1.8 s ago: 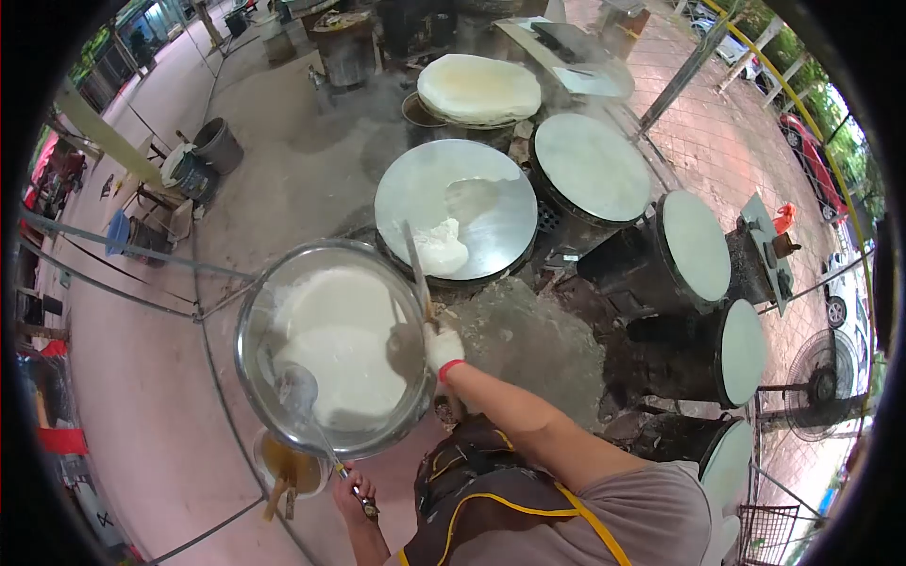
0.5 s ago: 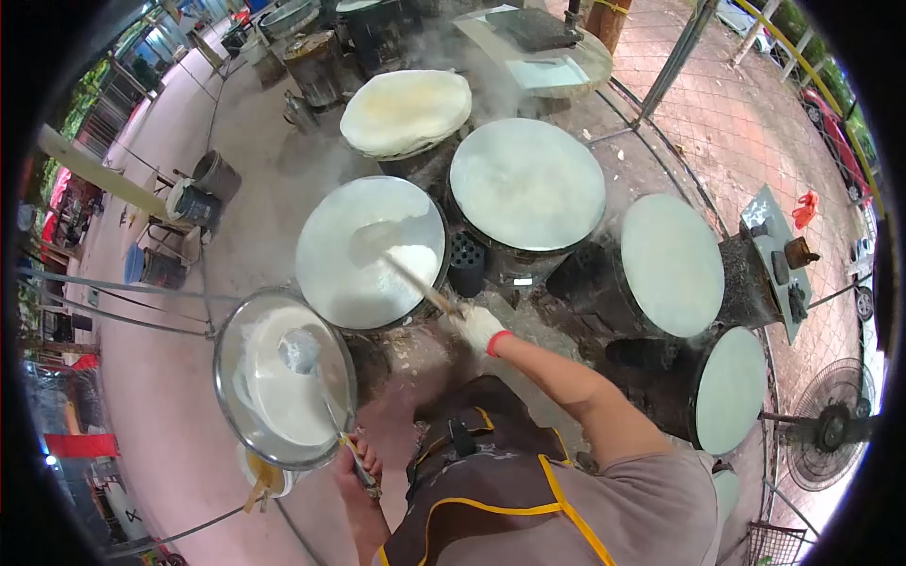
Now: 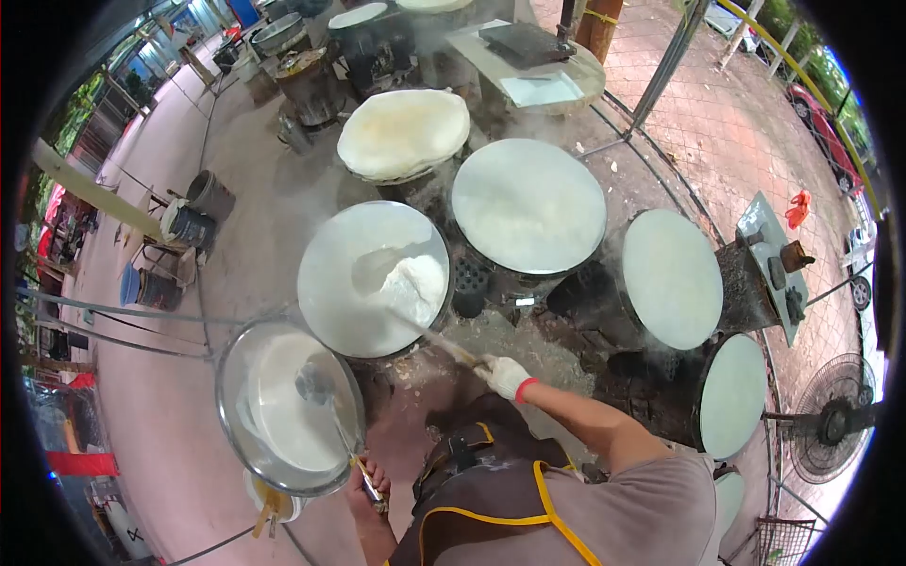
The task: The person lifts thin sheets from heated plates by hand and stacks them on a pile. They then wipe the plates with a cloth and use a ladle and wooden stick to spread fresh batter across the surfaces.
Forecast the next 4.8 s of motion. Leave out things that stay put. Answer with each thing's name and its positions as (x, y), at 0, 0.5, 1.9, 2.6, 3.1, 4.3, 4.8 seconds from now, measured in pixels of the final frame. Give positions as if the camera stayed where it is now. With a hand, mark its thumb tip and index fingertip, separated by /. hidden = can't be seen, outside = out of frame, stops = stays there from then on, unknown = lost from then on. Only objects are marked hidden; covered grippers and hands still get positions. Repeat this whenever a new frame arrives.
metal ladle: (338, 424) (324, 418) (346, 377) (337, 388) (585, 504) (685, 536) (667, 549)
wooden spreader stick: (453, 350) (450, 295) (427, 316) (408, 368) (643, 527) outside outside
thin round cooked sheet: (728, 501) (728, 501) (728, 501) (728, 501) (728, 501) (708, 511) outside
left hand: (353, 464)/(362, 457) (333, 457)/(345, 452) (374, 408)/(371, 411) (348, 423)/(347, 428) (554, 527)/(538, 534) (663, 553)/(659, 554) (655, 551)/(653, 551)
right hand: (474, 361)/(476, 354) (442, 311)/(447, 296) (446, 324)/(445, 322) (427, 392)/(430, 376) (632, 531)/(626, 527) outside outside

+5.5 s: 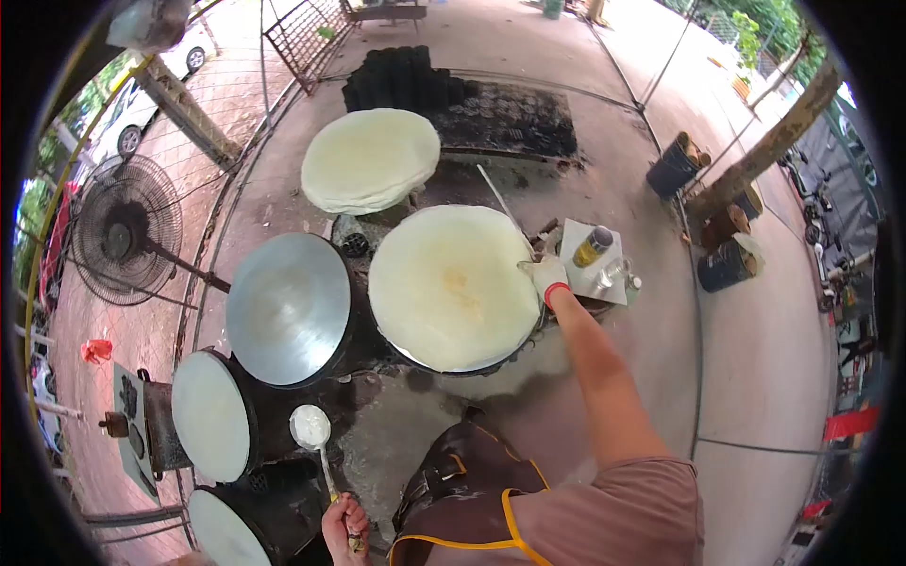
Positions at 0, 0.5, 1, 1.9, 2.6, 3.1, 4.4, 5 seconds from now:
metal ladle: (327, 471) (317, 478) (295, 446) (309, 511) outside (340, 564) outside hidden
wooden spreader stick: (521, 233) (419, 106) (330, 137) (352, 349) (350, 335) (355, 334) outside hidden
thin round cooked sheet: (454, 287) (421, 233) (370, 155) stops
left hand: (343, 496)/(342, 509) (337, 500)/(339, 500) (319, 464)/(322, 481) (331, 529)/(335, 528) outside outside outside unknown
right hand: (521, 265)/(535, 259) (430, 161)/(434, 157) (358, 128)/(359, 121) (346, 362)/(342, 358) (348, 365)/(345, 359) (355, 361)/(351, 355) outside unknown

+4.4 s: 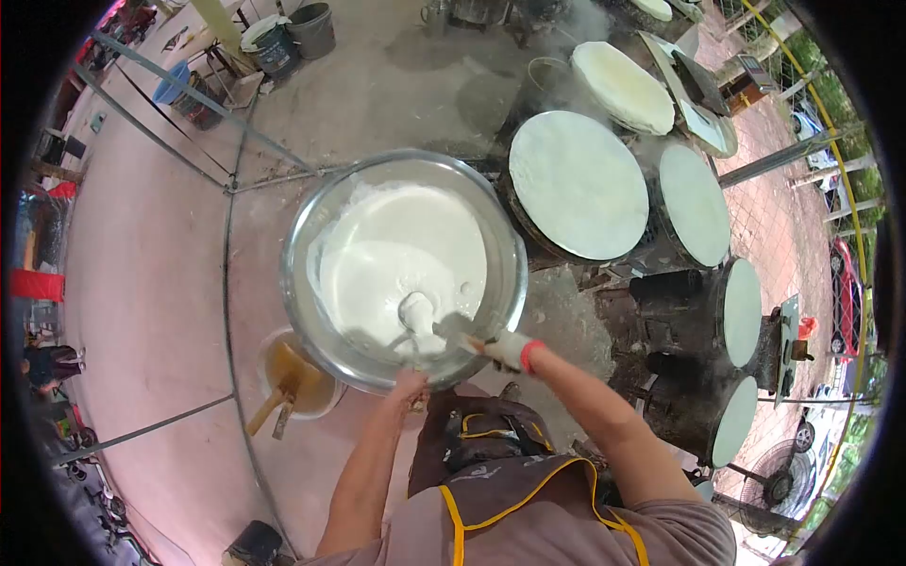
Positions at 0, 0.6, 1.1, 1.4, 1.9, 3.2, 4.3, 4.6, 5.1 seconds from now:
metal ladle: (416, 347) (363, 134) (612, 380) (664, 492) outside outside (647, 558) (657, 557) (633, 553)
wooden spreader stick: (478, 345) (551, 258) (623, 370) (614, 522) outside outside outside outside outside
left hand: (426, 373)/(424, 380) (372, 269)/(381, 275) (586, 416)/(571, 421) (643, 504)/(638, 506) outside outside (651, 543)/(653, 546) (645, 554)/(644, 552) (622, 551)/(626, 548)
right hand: (480, 349)/(486, 357) (577, 288)/(533, 285) (618, 407)/(621, 387) (596, 545)/(606, 531) outside outside outside outside outside

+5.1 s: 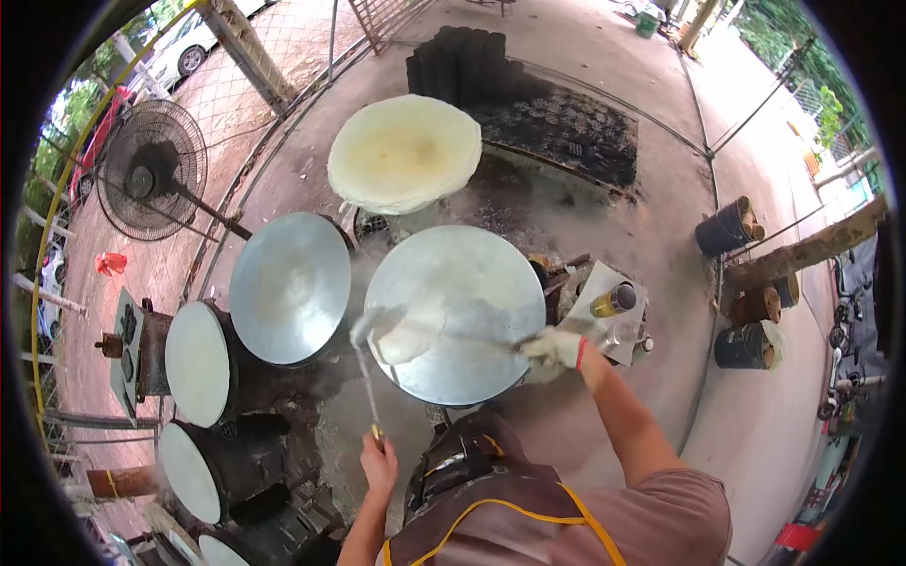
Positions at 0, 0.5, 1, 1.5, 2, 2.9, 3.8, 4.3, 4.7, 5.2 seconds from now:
metal ladle: (368, 385) (404, 423) (384, 425) (260, 463) (273, 491) (411, 510) (398, 486) (433, 477) (429, 457) (446, 420)
wooden spreader stick: (503, 344) (511, 313) (500, 374) (417, 422) (415, 434) (524, 400) (521, 392) (542, 344) (514, 351) (506, 410)
left hand: (387, 441)/(379, 440) (414, 484)/(404, 478) (393, 486)/(382, 477) (295, 515)/(296, 508) (296, 527)/(297, 520) (422, 548)/(430, 540) (407, 528)/(411, 521) (434, 515)/(438, 511) (441, 491)/(437, 496) (457, 455)/(458, 456)
right hand: (514, 340)/(515, 346) (505, 327)/(506, 331) (511, 390)/(506, 384) (405, 429)/(407, 425) (416, 434)/(423, 430) (526, 422)/(526, 418) (521, 402)/(520, 388) (536, 364)/(533, 358) (523, 368)/(517, 364) (517, 419)/(511, 411)

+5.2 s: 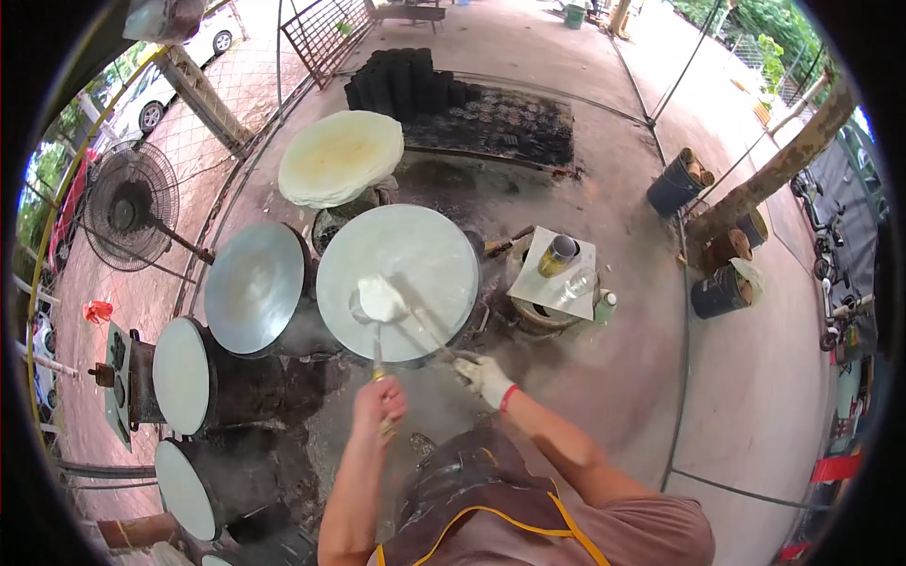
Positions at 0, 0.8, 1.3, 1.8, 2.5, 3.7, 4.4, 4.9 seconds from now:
metal ladle: (378, 350) (218, 288) (233, 266) (214, 273) (193, 301) (166, 350) (172, 389) (178, 399)
wooden spreader stick: (450, 354) (326, 306) (282, 305) (272, 296) (266, 279) (241, 292) (247, 249) (251, 282)
left hand: (394, 385)/(396, 387) (234, 334)/(234, 331) (227, 301)/(224, 295) (206, 313)/(202, 295) (179, 339)/(181, 320) (183, 376)/(183, 370) (190, 408)/(191, 404) (198, 420)/(198, 414)
right hand: (461, 360)/(456, 355) (325, 321)/(328, 327) (277, 309)/(286, 300) (265, 298)/(271, 294) (257, 289)/(264, 285) (250, 288)/(256, 294) (247, 259)/(252, 264) (255, 277)/(261, 283)

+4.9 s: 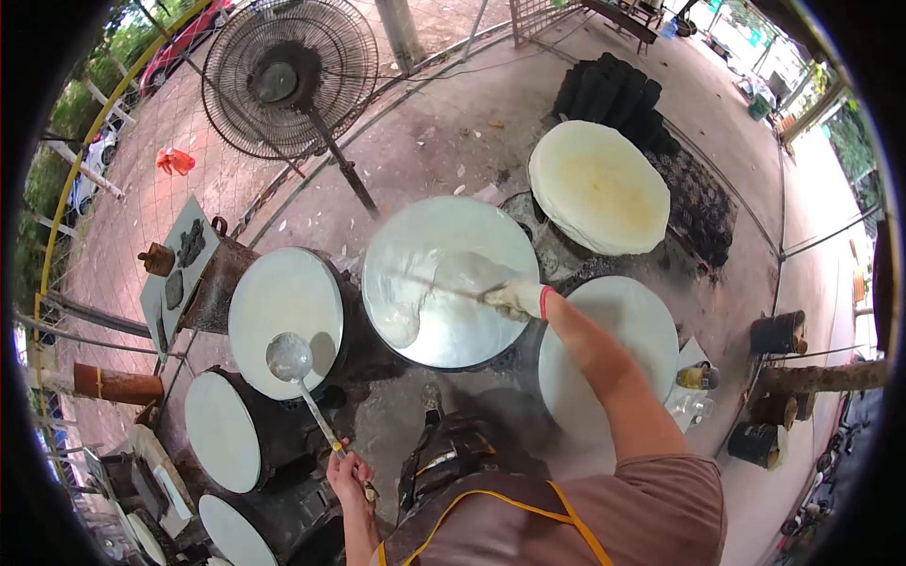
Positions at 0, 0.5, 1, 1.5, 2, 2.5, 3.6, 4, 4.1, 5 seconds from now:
metal ladle: (316, 410) (294, 425) (249, 450) (258, 453) (319, 472) (385, 464) (345, 436) (372, 435) (376, 432) (393, 411)
wooden spreader stick: (478, 297) (499, 350) (386, 400) (413, 397) (480, 394) (502, 393) (491, 362) (516, 351) (513, 357) (500, 312)
left hand: (350, 454)/(346, 440) (318, 470)/(317, 456) (264, 488)/(269, 479) (270, 494)/(275, 484) (334, 506)/(338, 502) (393, 509)/(399, 499) (351, 481)/(356, 474) (369, 478)/(374, 471) (376, 478)/(379, 471) (401, 450)/(398, 458)
right hand: (491, 297)/(491, 304) (498, 361)/(495, 355) (372, 403)/(382, 401) (410, 402)/(413, 401) (465, 407)/(464, 407) (510, 403)/(511, 398) (495, 365)/(503, 353) (507, 360)/(513, 345) (504, 362)/(508, 349) (499, 329)/(501, 322)

